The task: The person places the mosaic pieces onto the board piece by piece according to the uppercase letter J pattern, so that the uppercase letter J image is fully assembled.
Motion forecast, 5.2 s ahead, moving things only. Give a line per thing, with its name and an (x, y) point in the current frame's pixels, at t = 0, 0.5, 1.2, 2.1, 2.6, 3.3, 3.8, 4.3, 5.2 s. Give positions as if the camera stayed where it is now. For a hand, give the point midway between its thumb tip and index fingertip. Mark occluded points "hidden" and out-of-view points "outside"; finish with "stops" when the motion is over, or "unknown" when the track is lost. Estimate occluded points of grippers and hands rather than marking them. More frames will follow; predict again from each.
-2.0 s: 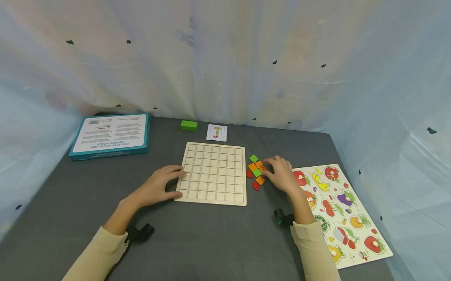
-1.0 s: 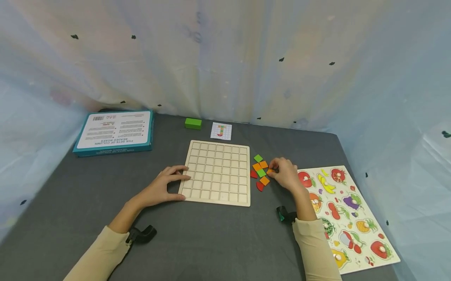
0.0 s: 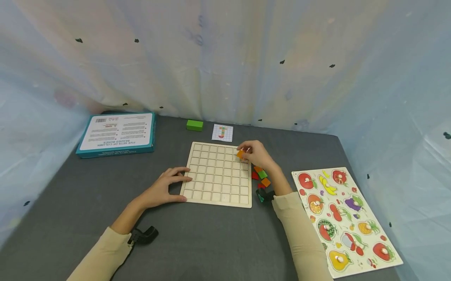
orange square tile: (240, 155) (215, 152) (212, 154) stops
orange square tile: (265, 166) (265, 166) (265, 166) (265, 166) (265, 166) (264, 165) (265, 166) (265, 160) (230, 155)
right hand: (237, 153) (212, 151) (208, 153) (209, 155) (238, 147) (263, 165) (264, 166) (260, 159) (227, 154)

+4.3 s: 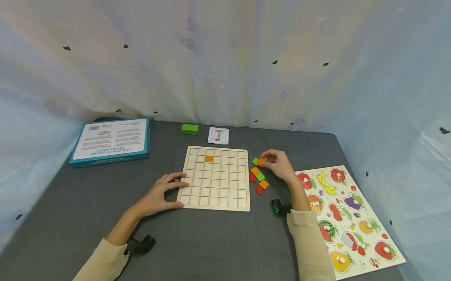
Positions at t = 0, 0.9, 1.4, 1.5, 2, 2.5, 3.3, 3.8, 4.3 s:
orange square tile: (261, 162) (227, 157) (225, 159) stops
right hand: (257, 161) (223, 157) (222, 158) (221, 158) (221, 159) (222, 159) (258, 173) (257, 176) (258, 177)

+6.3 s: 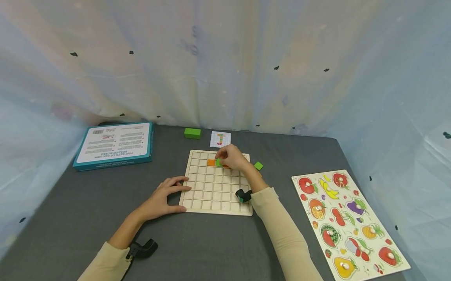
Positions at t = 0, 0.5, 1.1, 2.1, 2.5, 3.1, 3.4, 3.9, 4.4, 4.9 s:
right hand: (214, 161) (213, 162) (214, 163) (259, 172) (262, 184) (263, 189) (263, 190) (263, 191) (265, 191) (261, 184)

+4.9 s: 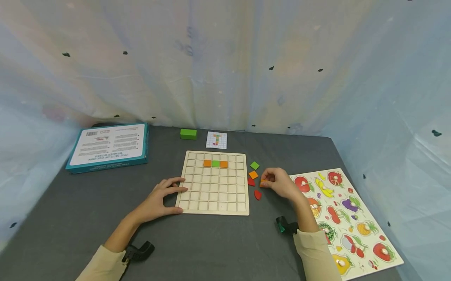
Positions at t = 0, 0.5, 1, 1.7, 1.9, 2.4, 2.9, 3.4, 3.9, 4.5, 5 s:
orange square tile: (263, 184) (219, 167) (215, 170) stops
right hand: (258, 184) (216, 166) (211, 169) (211, 170) (211, 171) (211, 171) (218, 165) (254, 163) (252, 165) (253, 166) (251, 160)

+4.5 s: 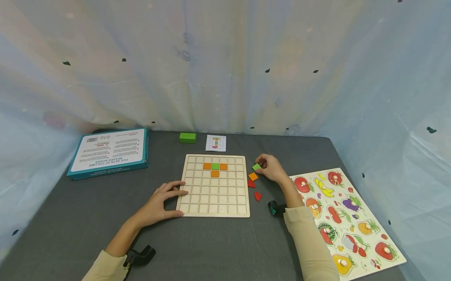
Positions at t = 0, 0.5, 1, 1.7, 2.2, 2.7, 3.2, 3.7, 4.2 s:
green square tile: (256, 167) (253, 162) (222, 173) (214, 181) stops
right hand: (253, 167) (250, 161) (219, 172) (210, 180) (209, 180) (210, 180) (210, 181) (212, 180) (250, 172)

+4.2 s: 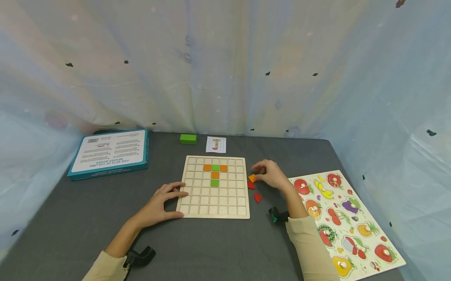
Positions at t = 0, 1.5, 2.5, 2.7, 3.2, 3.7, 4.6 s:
orange square tile: (252, 178) (255, 178) (220, 186) (214, 189) stops
right hand: (250, 174) (252, 179) (216, 185) (209, 188) (208, 190) stops

